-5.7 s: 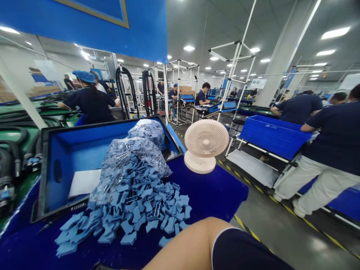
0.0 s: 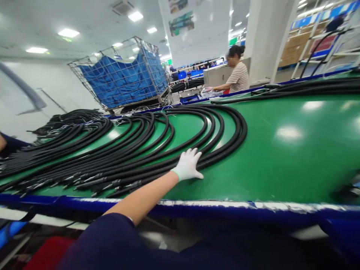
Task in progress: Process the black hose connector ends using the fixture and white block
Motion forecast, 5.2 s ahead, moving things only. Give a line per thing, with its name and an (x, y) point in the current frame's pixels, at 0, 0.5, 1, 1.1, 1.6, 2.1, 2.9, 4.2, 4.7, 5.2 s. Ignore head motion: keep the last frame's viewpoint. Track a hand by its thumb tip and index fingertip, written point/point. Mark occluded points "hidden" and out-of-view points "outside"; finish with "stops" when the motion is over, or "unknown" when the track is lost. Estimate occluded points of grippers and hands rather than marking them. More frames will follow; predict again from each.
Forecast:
black corrugated hose: (243, 124) (248, 120) (302, 121) (315, 120) (337, 128) outside outside outside outside outside
black corrugated hose: (237, 124) (244, 119) (301, 119) (312, 122) (333, 128) stops
black corrugated hose: (221, 124) (234, 119) (295, 123) (311, 125) (339, 131) stops
black corrugated hose: (213, 124) (224, 120) (278, 124) (292, 124) (346, 135) stops
black corrugated hose: (204, 124) (212, 120) (249, 124) (260, 125) (284, 128) stops
left hand: (204, 180)/(202, 153) (179, 163)/(179, 145) (262, 160)/(245, 142) (277, 160)/(257, 142) (281, 183)/(267, 174) outside outside unknown

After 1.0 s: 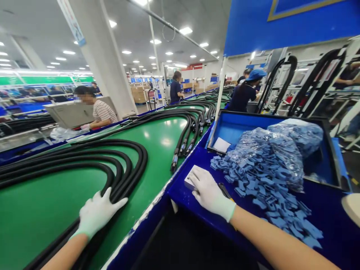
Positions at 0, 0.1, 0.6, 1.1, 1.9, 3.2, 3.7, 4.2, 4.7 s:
black corrugated hose: (141, 149) (145, 146) (150, 149) (162, 148) (165, 148) (170, 148) (174, 150) (178, 153) (182, 155)
black corrugated hose: (135, 150) (140, 149) (149, 149) stops
black corrugated hose: (125, 157) (132, 155) (154, 151) stops
black corrugated hose: (115, 163) (123, 159) (148, 153) stops
black corrugated hose: (105, 168) (114, 165) (131, 159) stops
yellow-handled pliers: (226, 193) (226, 193) (226, 193) (226, 193) (230, 193) (211, 190) (213, 190) (214, 189) hidden
left hand: (130, 190)/(115, 183) (139, 183)/(124, 176) (143, 199)/(137, 199) (178, 189)/(178, 178) (197, 188)/(198, 184) (200, 183)/(203, 181) (208, 175)/(211, 172) (209, 176)/(209, 171) (209, 182)/(212, 174)
right hand: (198, 191)/(188, 175) (198, 191)/(188, 176) (194, 191)/(188, 179) (197, 221)/(193, 210) (233, 205)/(233, 201) (217, 207)/(204, 192) (217, 204)/(210, 190) (212, 197)/(212, 199) (220, 199)/(220, 188)

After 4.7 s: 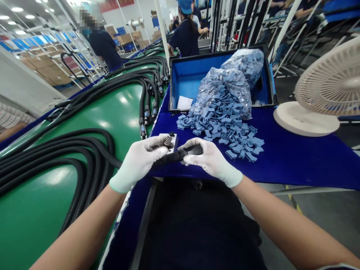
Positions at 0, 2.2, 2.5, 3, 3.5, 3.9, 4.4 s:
black corrugated hose: (100, 133) hidden (78, 133) (76, 130) (86, 128) (97, 115) (97, 115)
black corrugated hose: (91, 140) (91, 140) (91, 140) (91, 140) (91, 140) (91, 129) (81, 138)
small blue plastic clip: hidden (189, 134) (173, 137) (152, 134) (143, 137) (134, 139) (134, 139)
right hand: (185, 160)/(183, 149) (189, 141)/(184, 133) (166, 143)/(171, 140) (155, 141)/(164, 142) (151, 144)/(161, 144) (155, 143)/(160, 144) (131, 186)/(130, 175)

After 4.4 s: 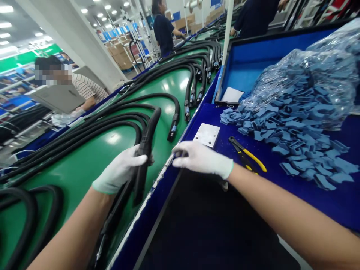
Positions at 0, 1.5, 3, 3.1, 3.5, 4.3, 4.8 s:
black corrugated hose: (147, 110) (177, 94) (184, 95) (183, 96) (192, 101) (193, 98) (189, 103)
yellow-handled pliers: (245, 155) (230, 151) (228, 150) (227, 149) (226, 150) hidden hidden
left hand: (151, 157)/(153, 154) (206, 139)/(199, 140) (211, 138)/(210, 133) (212, 136)/(212, 131) (219, 131)/(216, 127) (225, 137)/(226, 128) (228, 150)/(235, 126)
right hand: (175, 162)/(174, 152) (229, 167)/(213, 164) (232, 164)/(228, 166) (232, 164)/(228, 166) (229, 160)/(229, 160) (234, 152)/(236, 137) (231, 160)/(230, 138)

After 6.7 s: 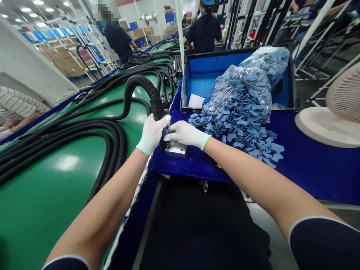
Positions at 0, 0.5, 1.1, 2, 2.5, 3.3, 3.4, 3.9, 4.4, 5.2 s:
black corrugated hose: (123, 116) (123, 112) (124, 98) stops
black corrugated hose: (110, 125) (110, 125) (97, 133) (106, 123) (102, 124) (108, 123) (111, 122) (118, 122) (127, 123) (132, 124)
yellow-handled pliers: (217, 164) (217, 164) (217, 164) (210, 151) (186, 160) (190, 163) (191, 163) (192, 161) (217, 160) (217, 160)
small blue plastic clip: (166, 132) (156, 137) (146, 142) stops
right hand: (165, 140)/(173, 141) (166, 140)/(171, 142) (145, 176)/(143, 168) (209, 163)/(216, 161) (200, 173)/(180, 170) (197, 172)/(188, 166) (197, 173)/(188, 167) (200, 166)/(195, 168) (204, 174)/(201, 157) (204, 172)/(204, 157)

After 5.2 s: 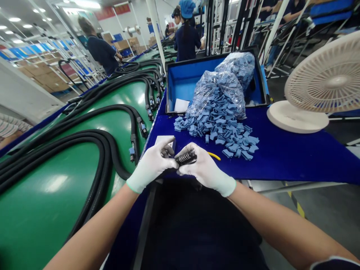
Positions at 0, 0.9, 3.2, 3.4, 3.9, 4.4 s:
black corrugated hose: (100, 133) (72, 127) (65, 128) stops
black corrugated hose: (94, 137) (94, 137) (78, 141) (64, 136) (78, 134) (86, 134)
yellow-handled pliers: (210, 155) (210, 155) (210, 155) (210, 155) (210, 155) (191, 152)
small blue plastic clip: hidden (194, 135) (121, 160) stops
left hand: (178, 164)/(176, 141) (148, 121)/(147, 117) (72, 188)/(78, 186) (81, 161)/(83, 159) (143, 173)/(151, 167) (156, 173)/(156, 167)
right hand: (182, 169)/(183, 156) (195, 140)/(195, 136) (137, 182)/(134, 175) (125, 209)/(124, 182) (166, 178)/(156, 174) (182, 168)/(189, 171)

